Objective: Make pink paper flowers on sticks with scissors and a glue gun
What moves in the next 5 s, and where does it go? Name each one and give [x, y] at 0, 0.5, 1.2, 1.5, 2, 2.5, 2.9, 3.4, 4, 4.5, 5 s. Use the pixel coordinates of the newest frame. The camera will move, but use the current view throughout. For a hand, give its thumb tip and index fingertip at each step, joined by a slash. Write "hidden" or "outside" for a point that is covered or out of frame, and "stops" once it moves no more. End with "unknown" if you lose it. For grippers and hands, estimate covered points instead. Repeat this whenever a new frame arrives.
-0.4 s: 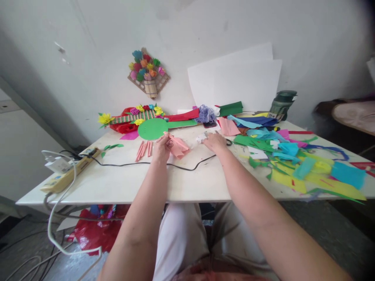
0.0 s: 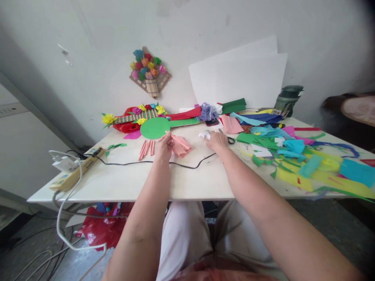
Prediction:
white glue gun: [207, 136] [203, 130] [199, 133] [199, 134] [199, 134] [199, 134] [198, 134] [199, 134] [201, 139] [201, 140] [198, 140]
right hand: [209, 140]/[211, 136] [195, 136]/[200, 138] [191, 139]/[199, 144] [190, 140]/[198, 142] [190, 140]/[198, 142] [191, 140]/[198, 142] [190, 141]/[199, 143] [192, 138]/[200, 142] [193, 135]/[197, 141] [191, 136]/[195, 143] [192, 142]/[199, 145]

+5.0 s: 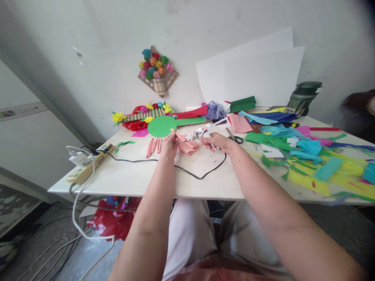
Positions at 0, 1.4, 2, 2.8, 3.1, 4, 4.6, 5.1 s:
right hand: [199, 140]/[206, 144] [201, 133]/[203, 141] [200, 134]/[204, 142] [200, 140]/[205, 146] [203, 136]/[207, 142] [201, 137]/[204, 142] stops

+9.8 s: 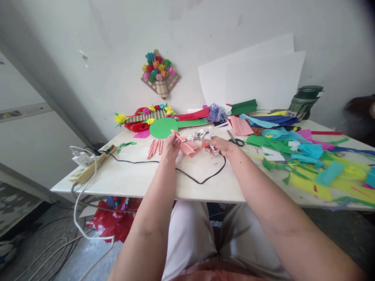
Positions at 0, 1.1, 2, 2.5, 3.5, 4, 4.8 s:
white glue gun: [210, 145] [213, 134] [214, 131] [211, 138] [216, 138] stops
stick wrapped in pink paper: [183, 141] [185, 145] [183, 146] [182, 144] [183, 141] [185, 141] [185, 134]
left hand: [175, 131]/[175, 133] [182, 133]/[181, 137] [180, 133]/[180, 136] [178, 132]/[177, 134] [175, 130]/[176, 132] [176, 130]/[177, 131] [186, 135]/[186, 133]
right hand: [201, 141]/[205, 147] [203, 135]/[205, 141] [204, 134]/[209, 138] [213, 142]/[213, 140] [194, 142]/[199, 150] [193, 150]/[195, 153] [194, 146]/[194, 149]

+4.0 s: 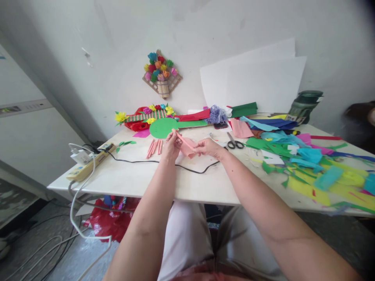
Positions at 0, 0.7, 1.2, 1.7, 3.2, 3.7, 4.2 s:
stick wrapped in pink paper: [185, 141] [185, 134] [183, 133] [170, 132] hidden [139, 148] hidden
left hand: [176, 130]/[177, 131] [186, 136]/[186, 134] [184, 135]/[183, 133] [170, 132]/[170, 131] unknown
right hand: [193, 151]/[195, 154] [194, 147]/[194, 150] [191, 145]/[194, 152] [196, 138]/[201, 147] [198, 142]/[199, 147] stops

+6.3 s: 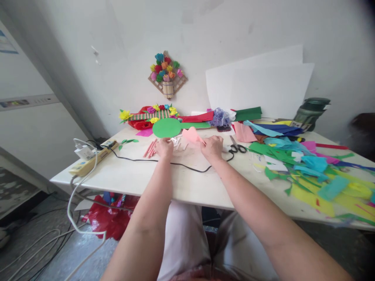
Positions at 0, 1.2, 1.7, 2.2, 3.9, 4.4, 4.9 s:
pink crepe paper sheet: [193, 137] [194, 137] [191, 141] [194, 137] [193, 138] [190, 148] [187, 150]
left hand: [171, 142]/[170, 140] [181, 141]/[181, 140] [178, 140]/[178, 138] [179, 142]/[179, 141] [173, 143]/[172, 143] [179, 139]/[179, 141] unknown
right hand: [202, 142]/[202, 144] [205, 142]/[204, 144] [201, 144]/[201, 145] [206, 141]/[205, 143] [205, 142]/[204, 144] [196, 146]/[197, 150] [188, 157]/[193, 159]

